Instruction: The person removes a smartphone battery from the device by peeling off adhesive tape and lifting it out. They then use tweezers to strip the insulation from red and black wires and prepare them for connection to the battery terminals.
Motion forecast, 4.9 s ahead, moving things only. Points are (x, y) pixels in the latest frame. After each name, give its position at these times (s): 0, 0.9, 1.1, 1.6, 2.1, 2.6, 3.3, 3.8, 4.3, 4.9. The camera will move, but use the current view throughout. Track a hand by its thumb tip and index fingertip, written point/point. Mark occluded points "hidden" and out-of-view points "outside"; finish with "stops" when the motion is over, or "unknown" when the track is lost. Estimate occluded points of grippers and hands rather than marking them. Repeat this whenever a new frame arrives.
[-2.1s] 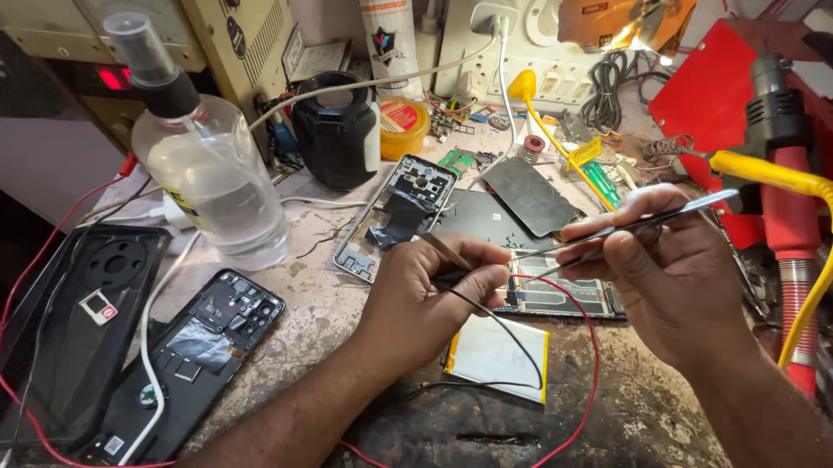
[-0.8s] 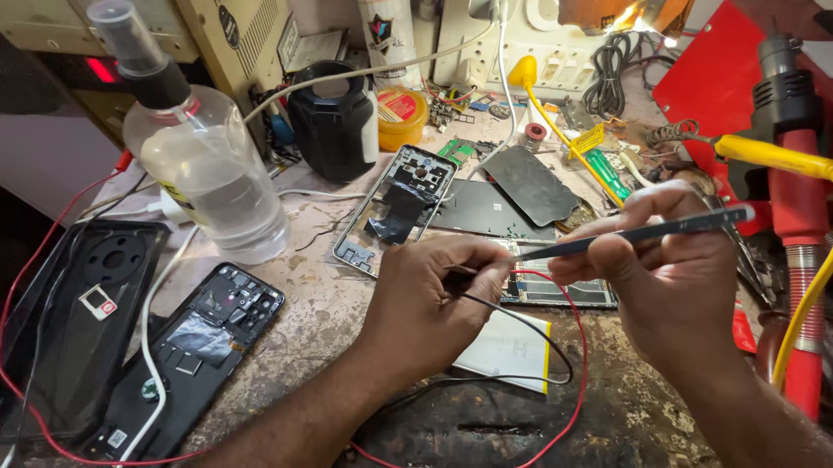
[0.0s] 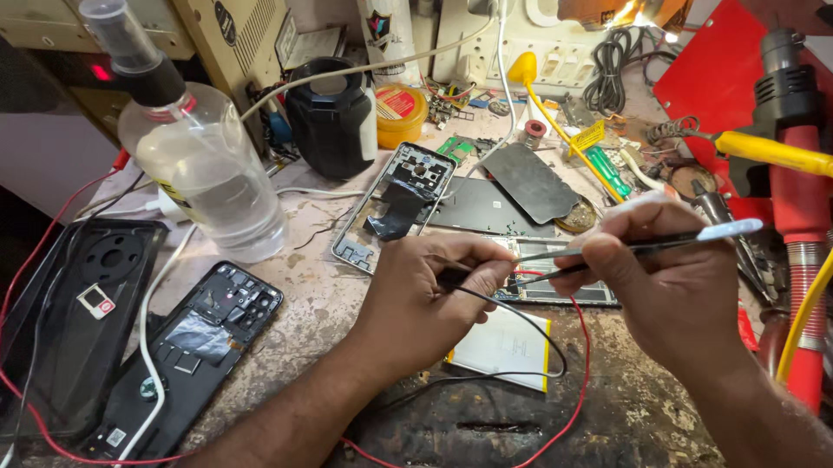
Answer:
black tweezers: (640, 248) (651, 262) (654, 250) (691, 256) (690, 279) (644, 300) (645, 253) (635, 251) (643, 233) (660, 221)
silver metal tweezers: (456, 265) (458, 264) (451, 256) (454, 271) (447, 272) (431, 271) (442, 278) (445, 287) (452, 287) (461, 272)
red wire: (587, 364) (600, 384) (595, 381) (599, 359) (594, 360) (575, 379) (550, 380) (552, 382) (559, 384) (570, 380)
black wire: (552, 343) (557, 351) (563, 349) (550, 350) (551, 348) (555, 340) (566, 341) (570, 345) (569, 353) (566, 342)
left hand: (505, 270)/(514, 265) (511, 292)/(518, 299) (496, 285)/(505, 289) (507, 270)/(509, 240) (507, 267)/(505, 237) (522, 280)/(524, 267) (527, 276)/(516, 267) (528, 284)/(512, 271) (531, 287)/(515, 270) (506, 264)/(512, 250)
right hand: (596, 244)/(602, 241) (617, 282)/(620, 268) (627, 260)/(628, 247) (612, 265)/(649, 243) (577, 280)/(574, 248) (536, 297)/(537, 286) (582, 264)/(590, 241) (580, 263)/(587, 246) (594, 242)/(612, 223) (578, 244)/(595, 232)

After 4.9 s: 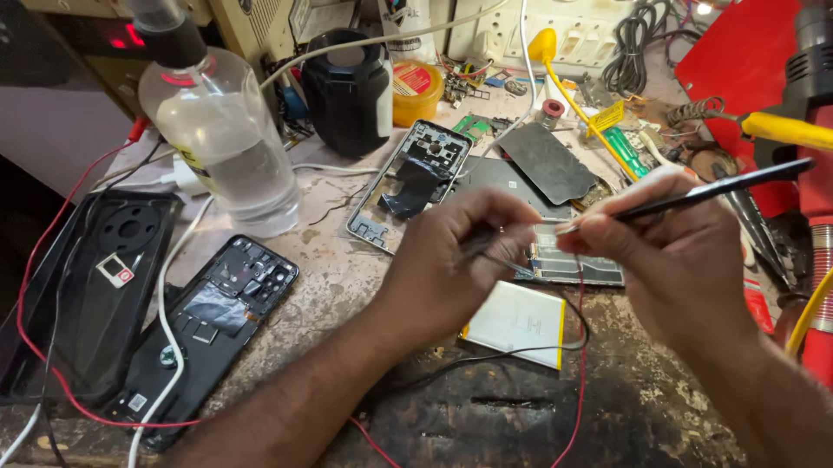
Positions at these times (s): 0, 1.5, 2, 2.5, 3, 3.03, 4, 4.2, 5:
black tweezers: (683, 199) (588, 254) (574, 265) (578, 266) (572, 269) (574, 270) (550, 270) (550, 272) (546, 289)
silver metal tweezers: (476, 247) (391, 290) (391, 290) (392, 291) stops
red wire: (583, 358) (577, 406) (570, 393) (575, 396) (576, 403) (577, 404) (562, 413) stops
black wire: (582, 319) (482, 370) (477, 368) (478, 365) (479, 364) (480, 364) (492, 359) stops
left hand: (523, 240)/(529, 226) (427, 318)/(412, 310) stops
right hand: (596, 222)/(614, 210) (517, 294)/(526, 282) (513, 299)/(523, 285) (513, 305)/(519, 293) (506, 310)/(510, 301) (507, 313)/(510, 301) (481, 321)/(488, 301) (482, 320)/(489, 301) (489, 326)/(491, 309)

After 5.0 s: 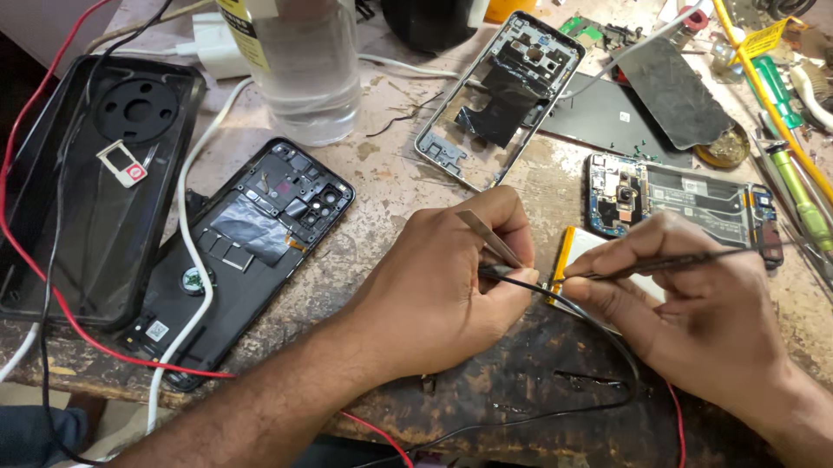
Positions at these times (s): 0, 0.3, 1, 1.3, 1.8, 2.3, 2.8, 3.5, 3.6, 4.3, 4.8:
black tweezers: (677, 263) (687, 291) (683, 306) (686, 310) (615, 315) (652, 299) (703, 277) (711, 311) stops
silver metal tweezers: (492, 241) (495, 241) (498, 242) (499, 245) (507, 275) (494, 241) (479, 203) (506, 248) stops
red wire: (679, 419) (681, 421) (683, 427) (686, 429) (148, 320) (143, 302) (73, 324) (699, 440) stops
black wire: (625, 351) (628, 353) (634, 357) (636, 360) (555, 316) (141, 364) (616, 298) (644, 353) (644, 354) (646, 360) (646, 361)
left hand: (533, 283)/(508, 265) (532, 284)/(509, 268) (534, 284)/(512, 265) (535, 289)/(514, 267) (539, 322)/(521, 297) (531, 289)/(520, 280) (530, 262)/(513, 243) (546, 298)/(522, 280) stops
right hand: (583, 293)/(591, 275) (602, 302)/(612, 285) (605, 304)/(611, 291) (602, 308)/(613, 293) (603, 310)/(601, 292) (563, 223)/(577, 202) (581, 284)/(608, 270) (603, 314)/(621, 302) stops

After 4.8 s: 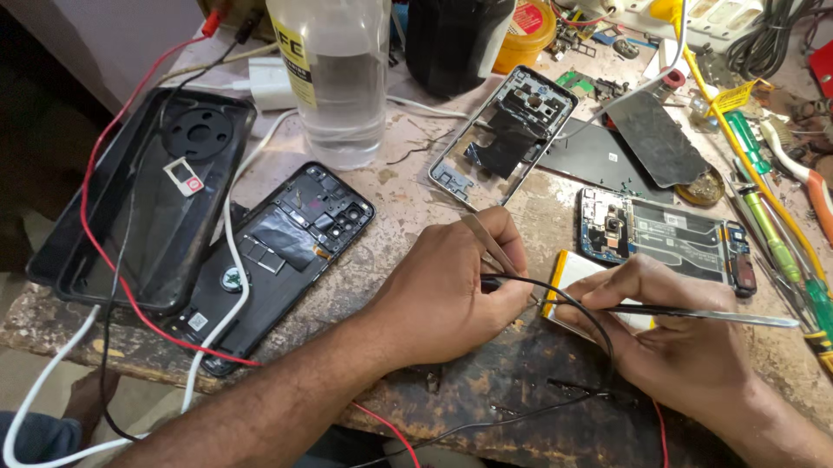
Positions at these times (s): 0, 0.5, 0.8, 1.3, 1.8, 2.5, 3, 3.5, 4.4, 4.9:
black tweezers: (672, 312) (668, 314) (669, 315) (664, 316) (666, 317) (662, 315) (653, 315) (645, 315) (619, 306) (635, 309)
silver metal tweezers: (489, 244) (491, 248) (492, 248) (493, 250) (494, 251) (493, 250) (489, 247) (483, 247) (469, 244) (475, 242)
red wire: (661, 432) (662, 428) (663, 427) (666, 429) (665, 430) (664, 425) (670, 422) (677, 428) (53, 119) (660, 429)
black wire: (607, 341) (604, 342) (606, 345) (605, 344) (605, 345) (605, 343) (586, 338) (576, 347) (520, 298) (548, 335)
right hand: (579, 312)/(592, 303) (596, 313)/(596, 307) (597, 315)/(596, 307) (594, 316)/(593, 306) (598, 315)/(595, 306) (596, 315)/(592, 306) (572, 315)/(592, 307) (572, 313)/(592, 307) (555, 311)/(588, 305) (563, 315)/(584, 311)

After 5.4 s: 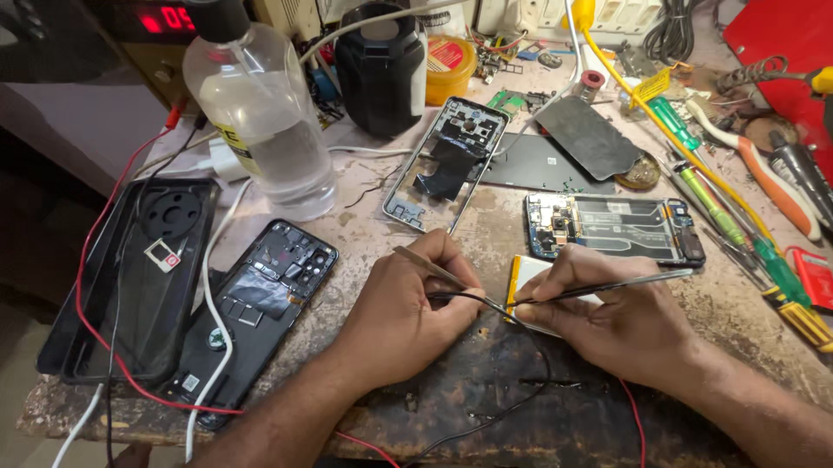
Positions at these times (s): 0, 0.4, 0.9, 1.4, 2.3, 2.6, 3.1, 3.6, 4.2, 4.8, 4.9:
black tweezers: (601, 287) (600, 290) (600, 289) (600, 295) (585, 291) (581, 292) (581, 290) (581, 291) (592, 285) (593, 292) (593, 292)
red wire: (638, 419) (638, 423) (638, 426) (636, 424) (62, 304) (63, 291) (65, 290) (66, 297) (637, 413) stops
black wire: (547, 364) (548, 365) (548, 360) (549, 357) (508, 311) (504, 309) (502, 308) (503, 310) (549, 358) stops

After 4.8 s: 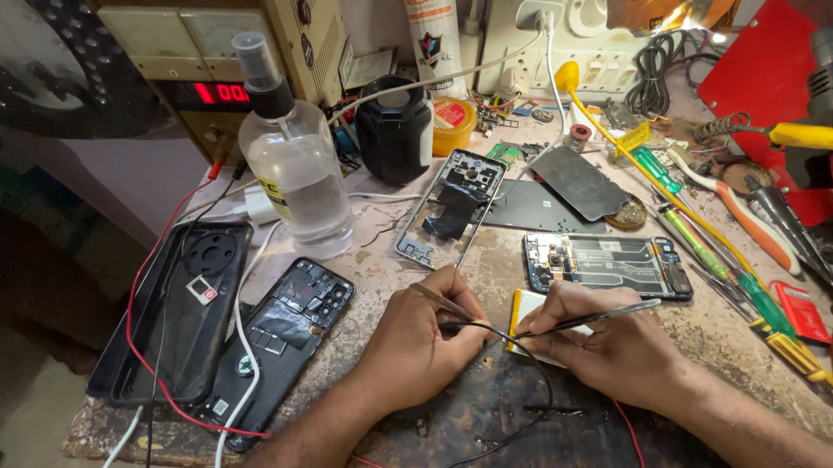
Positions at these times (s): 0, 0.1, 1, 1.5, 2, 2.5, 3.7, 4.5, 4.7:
red wire: (631, 434) (631, 434) (630, 432) (634, 433) (632, 429) (118, 328) (109, 325) (635, 444) (637, 450)
black wire: (547, 382) (547, 382) (546, 379) (546, 382) (545, 382) (531, 369) (502, 338) (544, 386) (546, 391)

